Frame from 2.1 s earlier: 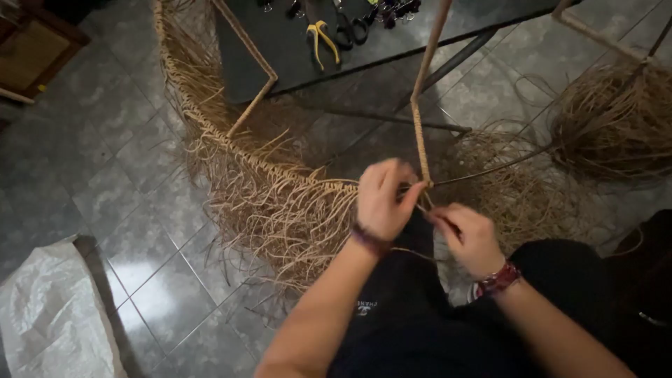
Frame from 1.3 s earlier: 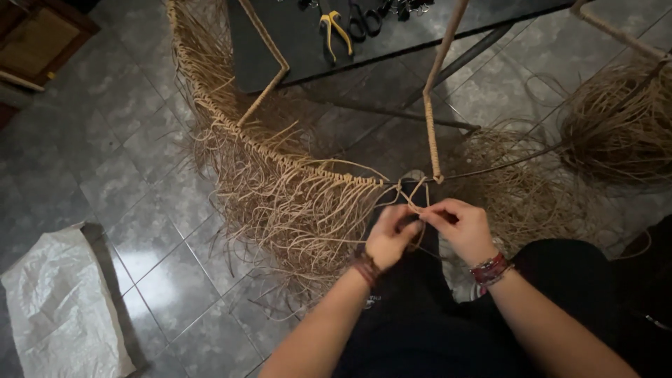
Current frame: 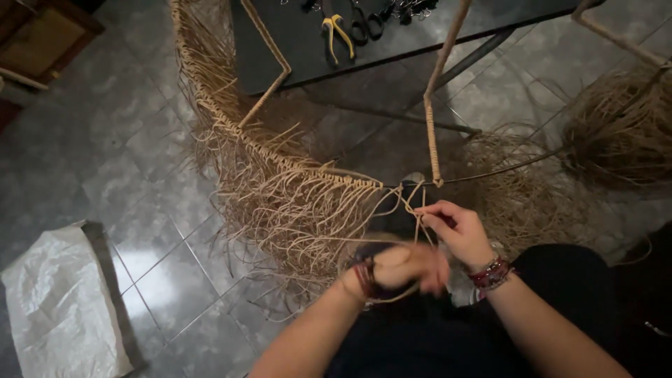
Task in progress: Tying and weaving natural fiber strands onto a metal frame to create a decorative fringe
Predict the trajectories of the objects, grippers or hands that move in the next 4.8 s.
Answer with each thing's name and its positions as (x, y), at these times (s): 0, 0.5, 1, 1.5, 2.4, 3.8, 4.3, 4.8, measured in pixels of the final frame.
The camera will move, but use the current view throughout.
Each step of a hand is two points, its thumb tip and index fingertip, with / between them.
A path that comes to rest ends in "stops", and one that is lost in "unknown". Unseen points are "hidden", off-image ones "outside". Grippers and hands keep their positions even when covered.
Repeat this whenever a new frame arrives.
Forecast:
tan fiber strand: (417, 226) (414, 239) (426, 248) (412, 224) (409, 264) (395, 215) (405, 230) (373, 219)
left hand: (438, 264)/(442, 293) (427, 244)/(437, 247) (425, 303)/(425, 309) (422, 254)/(432, 271) (393, 204)/(409, 189) (386, 231)/(393, 257) (405, 232)/(414, 226) (339, 255)/(340, 249)
right hand: (422, 215)/(417, 209) (422, 212)/(411, 213) (420, 212)/(410, 210) (413, 214)/(406, 209) (414, 224)/(406, 213) (388, 279)/(387, 284) (401, 192)/(403, 183) (397, 190)/(387, 173)

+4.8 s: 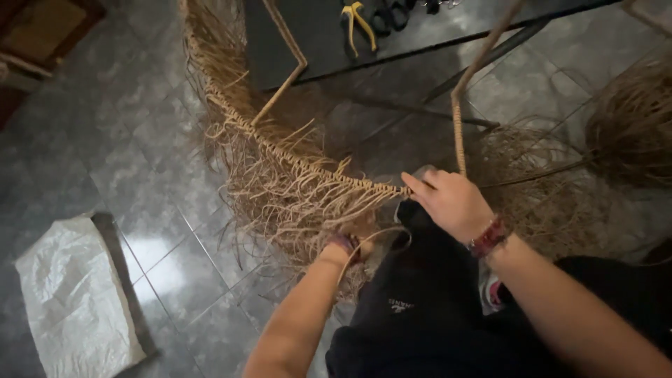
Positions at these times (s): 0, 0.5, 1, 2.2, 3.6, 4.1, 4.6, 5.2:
tan fiber strand: hidden hidden hidden (613, 213) (645, 273) outside (628, 329) (641, 302)
left hand: (349, 252)/(350, 246) (539, 293)/(548, 272) (579, 225)/(587, 219) (581, 223)/(595, 248) (654, 262)/(653, 278) (623, 310)/(632, 294) (515, 327)/(509, 319) (626, 270)/(619, 281)
right hand: (413, 191)/(403, 174) (509, 265)/(501, 249) (586, 237)/(581, 228) (596, 221)/(589, 223) (586, 323)/(583, 290) (654, 294)/(627, 312) outside (607, 313)/(565, 306)

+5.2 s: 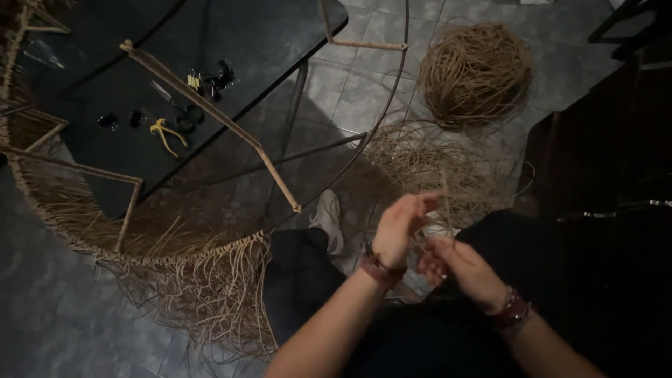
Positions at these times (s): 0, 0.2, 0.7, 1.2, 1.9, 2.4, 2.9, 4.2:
tan fiber strand: (447, 220) (426, 234) (391, 234) (375, 239) (376, 247) (364, 287) (349, 277) (339, 269)
left hand: (421, 205)/(422, 215) (413, 230)/(422, 235) (378, 225)/(407, 225) (338, 220)/(355, 227) (347, 273)/(342, 276) (372, 301)/(342, 243) (348, 317)/(305, 260) (321, 290)/(315, 295)
right hand: (437, 242)/(419, 253) (430, 237)/(416, 247) (402, 264)/(416, 288) (405, 259)/(397, 264) (416, 240)/(428, 238) (370, 287)/(365, 275) (360, 277)/(371, 267) (364, 262)/(360, 260)

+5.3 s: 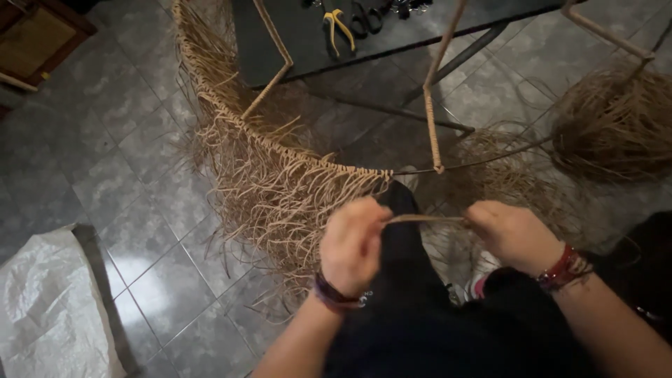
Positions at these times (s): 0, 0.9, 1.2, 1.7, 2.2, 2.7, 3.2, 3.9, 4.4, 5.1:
tan fiber strand: (425, 218) (406, 171) (404, 178) (402, 178) (426, 194) (430, 189) (425, 207) (423, 203) (423, 220) (412, 228)
left hand: (376, 227)/(388, 211) (427, 212)/(404, 181) (429, 199)/(407, 186) (423, 207)/(406, 182) (425, 242)/(425, 244) (429, 166)/(422, 171) (431, 239)/(425, 239) (439, 217)/(439, 241) (442, 287)/(437, 303) (399, 286)/(394, 283)
right hand: (475, 225)/(467, 217) (415, 160)/(413, 157) (412, 175)/(414, 176) (414, 162)/(418, 167) (434, 211)/(417, 211) (445, 194)/(438, 178) (430, 207)/(422, 215) (436, 198)/(427, 202) (431, 203)/(424, 207) (427, 201)/(422, 208)

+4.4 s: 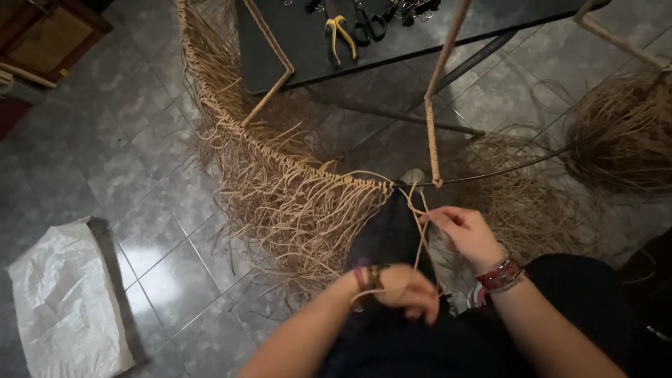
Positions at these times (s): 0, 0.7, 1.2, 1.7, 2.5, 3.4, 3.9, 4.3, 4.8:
tan fiber strand: (422, 236) (411, 243) (410, 234) (410, 232) (407, 235) (396, 236) (403, 211) (404, 197) (403, 195)
left hand: (439, 306)/(434, 322) (396, 301)/(392, 297) (417, 251)/(411, 243) (415, 220)/(412, 227) (390, 239)/(396, 235) (360, 257)/(354, 263) (398, 197)/(397, 207) (385, 148)/(389, 155) (383, 128)/(389, 135)
right hand: (431, 219)/(424, 223) (427, 217)/(422, 223) (419, 225)/(415, 232) (419, 226)/(415, 237) (414, 224)/(412, 234) (403, 225)/(393, 237) (418, 222)/(411, 219) (417, 226)/(410, 241) (417, 235)/(414, 254)

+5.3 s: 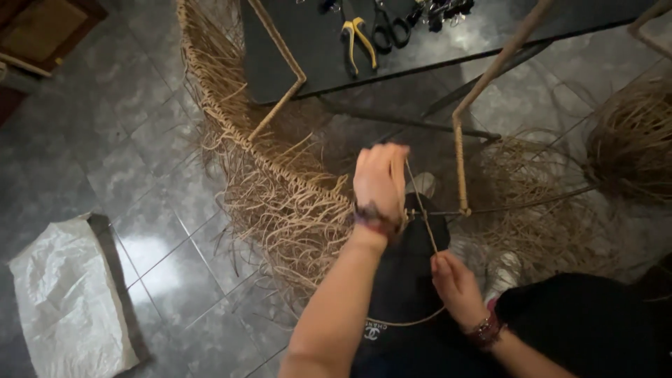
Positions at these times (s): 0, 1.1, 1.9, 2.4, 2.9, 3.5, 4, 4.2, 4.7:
tan fiber strand: (424, 215) (391, 231) hidden hidden hidden hidden hidden hidden hidden
tan fiber strand: hidden hidden hidden hidden (541, 226) (555, 273) (520, 267) (546, 266) (586, 297)
left hand: (401, 150)/(406, 160) (381, 266)/(366, 274) (579, 260)/(586, 250) (586, 224)/(585, 232) (548, 224)/(545, 237) (572, 233)/(575, 241) (538, 294)/(519, 291) (513, 280)/(497, 279) (608, 263)/(615, 268)
right hand: (439, 258)/(435, 274) (414, 219)/(406, 197) (610, 281)/(603, 270) (606, 224)/(590, 231) (541, 228)/(537, 234) (576, 321)/(581, 340) (592, 277)/(574, 279) (641, 278)/(631, 281) (592, 315)/(554, 314)

